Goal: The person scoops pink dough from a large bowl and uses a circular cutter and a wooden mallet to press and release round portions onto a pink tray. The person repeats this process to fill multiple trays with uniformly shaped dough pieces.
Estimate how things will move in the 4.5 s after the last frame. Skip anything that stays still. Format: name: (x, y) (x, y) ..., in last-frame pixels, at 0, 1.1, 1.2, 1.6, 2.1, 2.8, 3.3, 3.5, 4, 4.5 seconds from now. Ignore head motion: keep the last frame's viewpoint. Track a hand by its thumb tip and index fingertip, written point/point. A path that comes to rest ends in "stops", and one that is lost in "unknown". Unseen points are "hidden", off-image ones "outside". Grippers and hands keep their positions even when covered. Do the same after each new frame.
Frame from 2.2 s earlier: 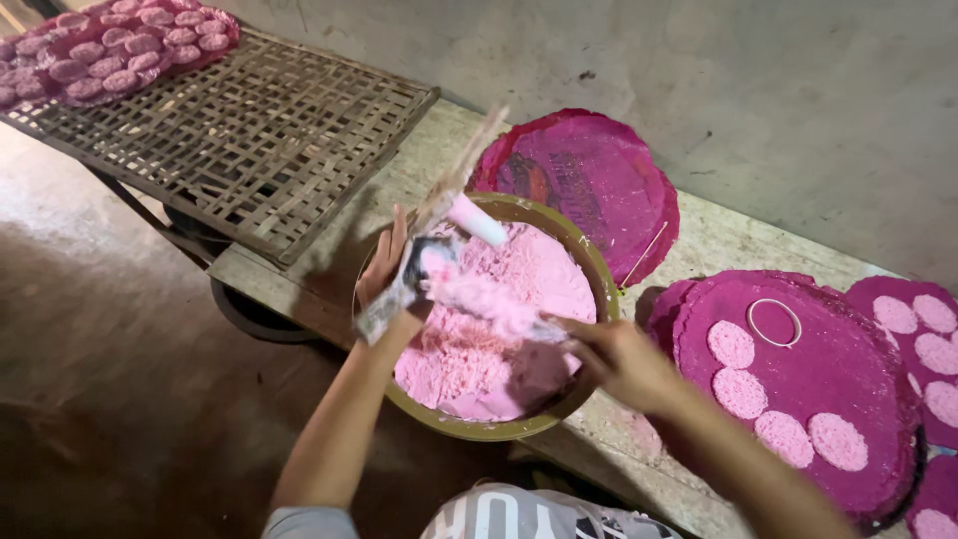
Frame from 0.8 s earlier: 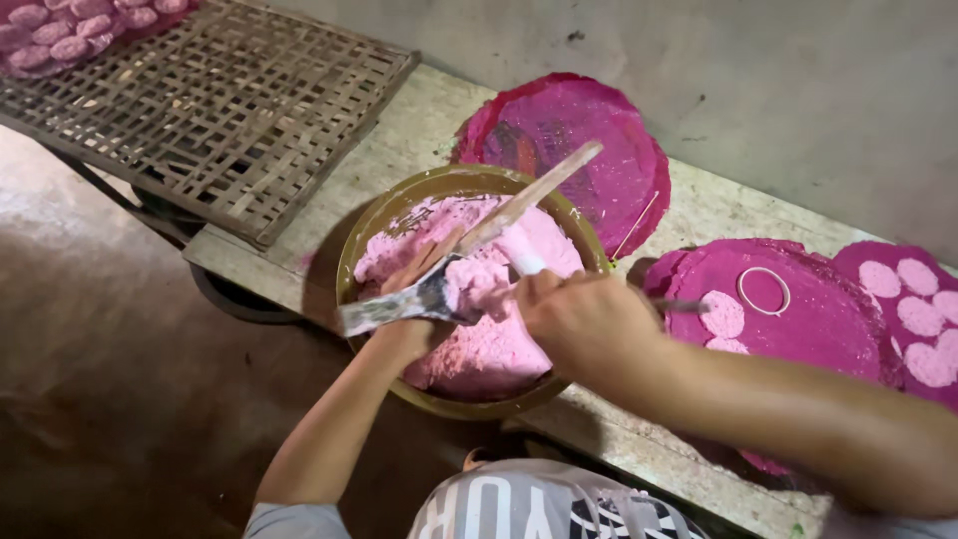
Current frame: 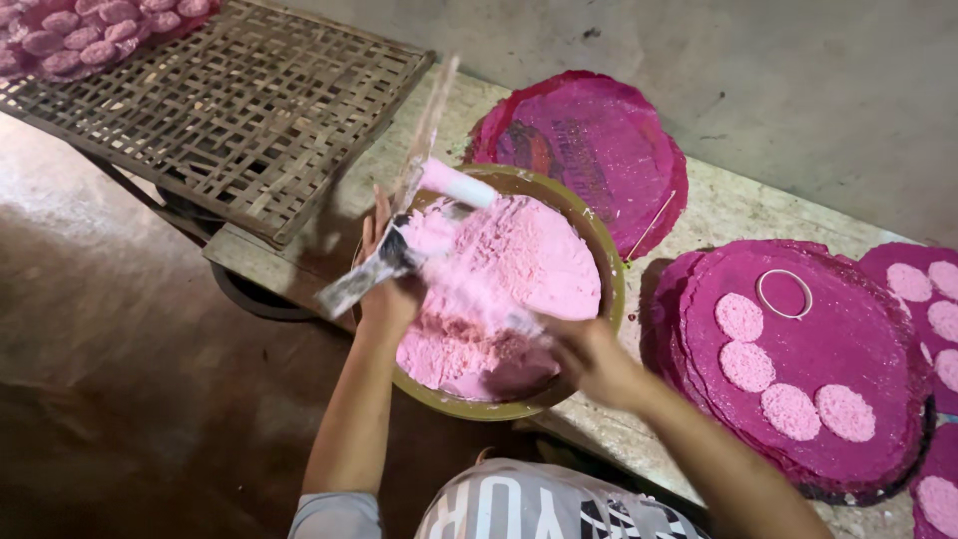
wooden dough press with brass nozzle: (404, 232) (688, 409) (727, 445) outside outside outside outside (951, 451) (834, 394) (843, 353)
wooden-handled spatula: (524, 325) (564, 320) stops
white ring mold: (784, 293) (784, 293) (784, 293) (784, 293) (784, 293) (784, 293) (784, 293) (752, 358) (775, 350) (775, 350)
round tray with magenta mesh sheets: (793, 364) (793, 364) (793, 364) (793, 364) (823, 378) (768, 370) (778, 375) stops
left hand: (432, 248)/(420, 205) (627, 451)/(646, 416) (657, 476)/(676, 441) outside (824, 333)/(829, 306) (679, 343)/(674, 335) (729, 383)/(733, 354) (752, 385)/(763, 375) (759, 283)/(783, 293) (750, 274)/(764, 258)
right hand: (552, 341)/(524, 299) (876, 394)/(882, 290) (898, 499)/outside outside outside/(945, 529) outside/(945, 483) outside/(894, 464) outside/(893, 472) (935, 458)/(814, 469) (912, 375)/(858, 422)

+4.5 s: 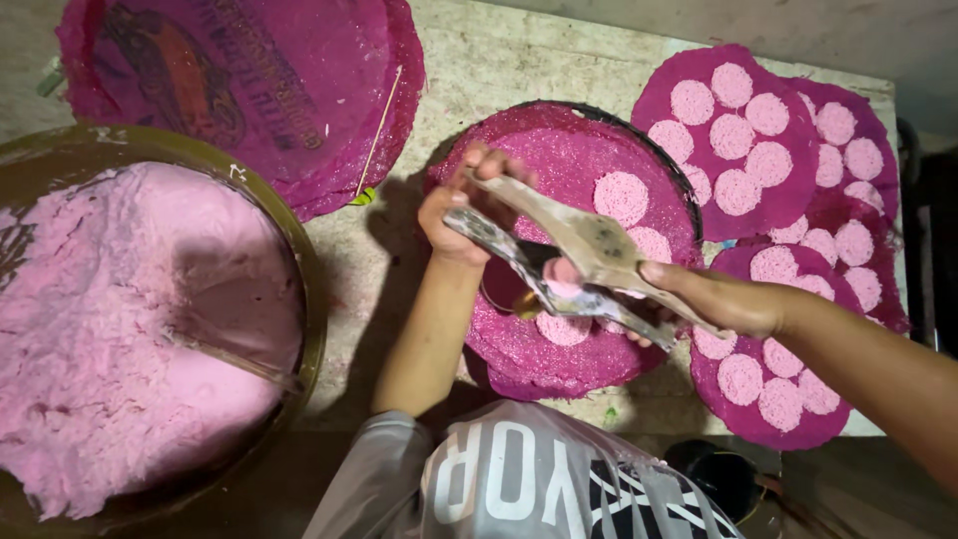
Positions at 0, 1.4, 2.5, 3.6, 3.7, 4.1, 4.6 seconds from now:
wooden dough press with brass nozzle: (584, 262) (561, 246) (723, 263) (678, 256) (672, 255) (617, 222) (634, 217)
white ring mold: (506, 287) (506, 287) (532, 277) (598, 248) stops
left hand: (461, 195)/(475, 163) (437, 151)/(460, 155) (523, 313)/(530, 231) (622, 156)/(664, 147) (579, 125)/(650, 140) (507, 123)/(538, 151) (536, 123)/(556, 153)
right hand: (652, 268)/(619, 311) (604, 263)/(606, 300) (751, 349)/(682, 298) (732, 296)/(676, 323) (719, 280)/(679, 322) (671, 236)/(666, 282) (684, 231)/(688, 235)

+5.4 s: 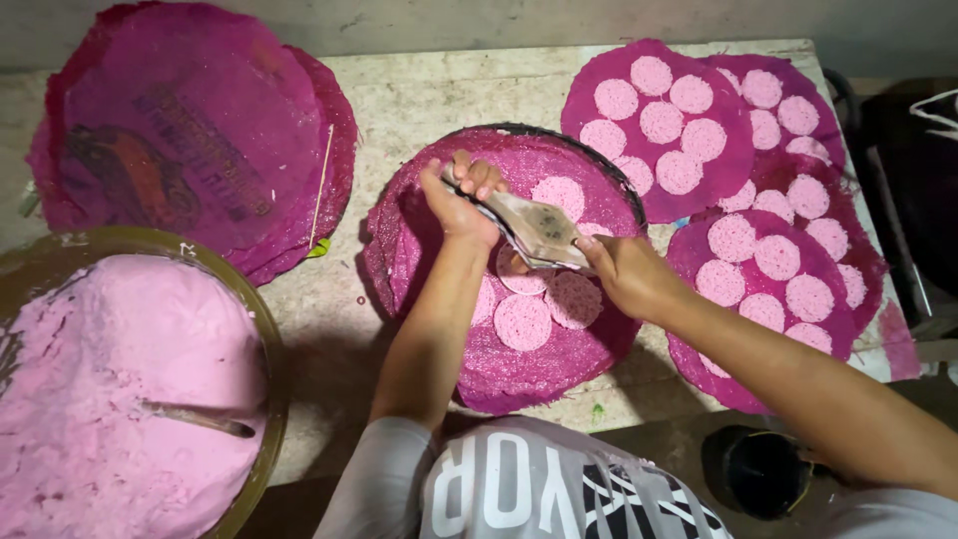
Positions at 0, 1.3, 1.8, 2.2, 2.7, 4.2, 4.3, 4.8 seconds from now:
wooden dough press with brass nozzle: (539, 232) (744, 265) (626, 294) outside outside outside outside outside
wooden-handled spatula: (199, 418) (199, 418) (199, 418) (199, 418) (199, 418) outside outside outside
white ring mold: (525, 269) (523, 256) (437, 198) stops
left hand: (438, 158)/(458, 182) (544, 294)/(518, 212) (572, 339)/(568, 231) outside/(630, 532) outside outside outside outside
right hand: (583, 239)/(592, 264) (769, 324)/(700, 317) (655, 372)/(648, 342) outside/(705, 514) outside outside outside outside

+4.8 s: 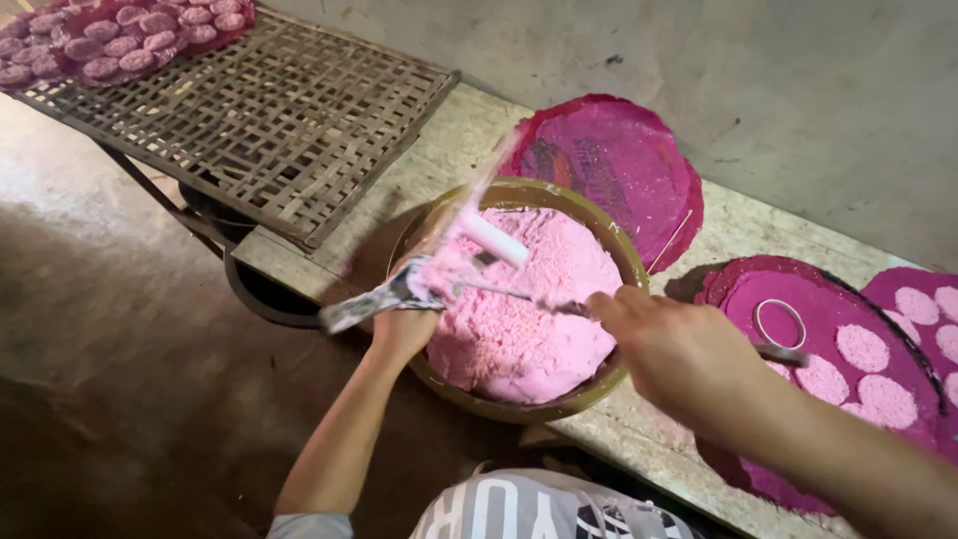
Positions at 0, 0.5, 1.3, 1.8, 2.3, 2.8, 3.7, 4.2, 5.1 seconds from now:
wooden dough press with brass nozzle: (427, 269) (436, 255) (482, 311) (489, 314) (484, 314) (482, 300) (450, 263) (542, 303) outside
wooden-handled spatula: (614, 316) (551, 304) (627, 331) (625, 339) (623, 337) (624, 334) (530, 329) (565, 328) (631, 326)
left hand: (450, 299)/(445, 277) (469, 272)/(452, 240) (496, 340)/(494, 292) (509, 328)/(496, 283) (503, 331)/(505, 301) (508, 315)/(495, 255) (463, 274)/(460, 233) (537, 359)/(545, 339) outside
right hand: (612, 334)/(594, 307) (565, 332)/(551, 307) (583, 347)/(569, 322) (580, 343)/(567, 320) (571, 335)/(549, 306) (574, 337)/(552, 304) (552, 355)/(532, 321) (648, 317)/(655, 253) outside

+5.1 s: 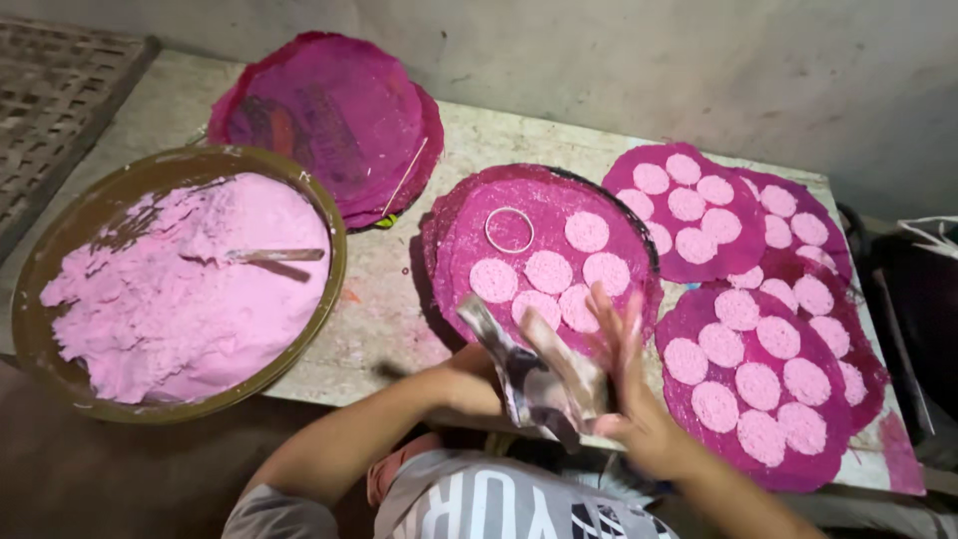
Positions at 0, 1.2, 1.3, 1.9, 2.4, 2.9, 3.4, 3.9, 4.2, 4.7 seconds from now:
wooden dough press with brass nozzle: (551, 382) (630, 298) (626, 299) (522, 301) (524, 243) (523, 250) (505, 252) (516, 247) (512, 241) (629, 226)
white ring mold: (509, 229) (509, 229) (501, 279) (489, 272) (489, 272) (489, 272) (489, 272) (489, 272) (489, 272) (495, 267)
left hand: (553, 414)/(557, 394) (472, 303)/(478, 265) (482, 303)/(487, 279) (437, 184)/(500, 183) (424, 177)/(447, 174) (438, 192)/(457, 192) (424, 182)/(441, 184) (438, 175)/(451, 179) (438, 159)/(462, 162) (493, 306)/(497, 235)
right hand: (609, 422)/(642, 311) (612, 376)/(599, 327) (608, 377)/(593, 327) (587, 333)/(537, 372) (569, 247)/(560, 298) (558, 252)/(571, 305) (538, 264)/(542, 306) (551, 255)/(558, 301) (547, 253)/(544, 274) (661, 258)/(613, 250)

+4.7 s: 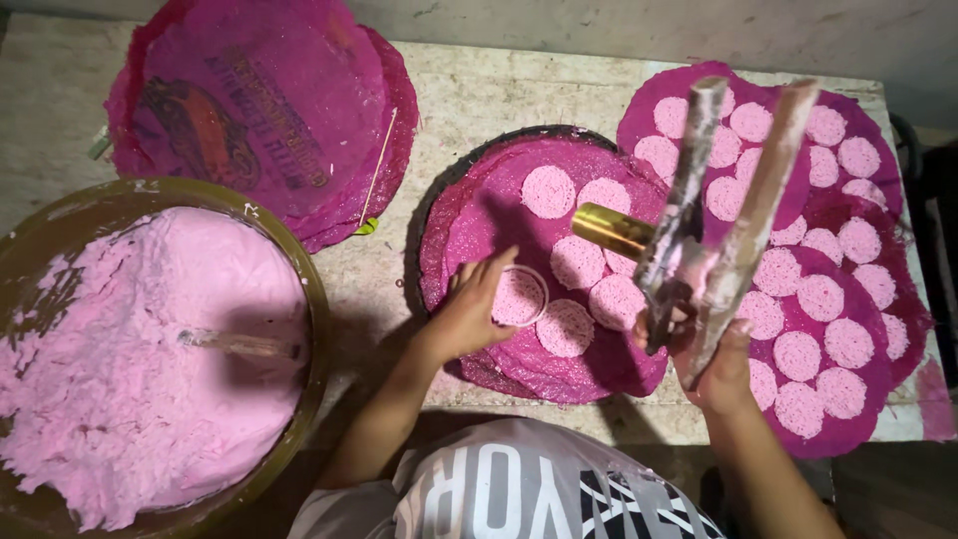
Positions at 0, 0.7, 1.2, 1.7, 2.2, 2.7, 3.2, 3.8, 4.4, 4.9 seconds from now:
wooden dough press with brass nozzle: (696, 262) (613, 262) (605, 182) (696, 254) (704, 272) (613, 256) (513, 219) (526, 210) (531, 208) (503, 209)
white ring mold: (516, 295) (528, 241) (515, 240) (335, 168) (501, 243) (510, 252) stops
left hand: (516, 331)/(512, 244) (527, 192)/(530, 155) (498, 213)/(498, 198) (366, 184)/(372, 183) (487, 255)/(494, 243) (493, 196)/(503, 178) (389, 149)/(427, 166) (421, 142)/(446, 162) (431, 140)/(452, 159) (392, 123)/(427, 148)
right hand: (749, 326)/(670, 282) (676, 287)/(618, 297) (649, 204)/(618, 249) (750, 306)/(666, 288) (745, 319)/(664, 306) (658, 277)/(612, 301) (560, 222)/(576, 255) (568, 218)/(583, 242) (573, 213)/(589, 256) (549, 213)/(547, 240)

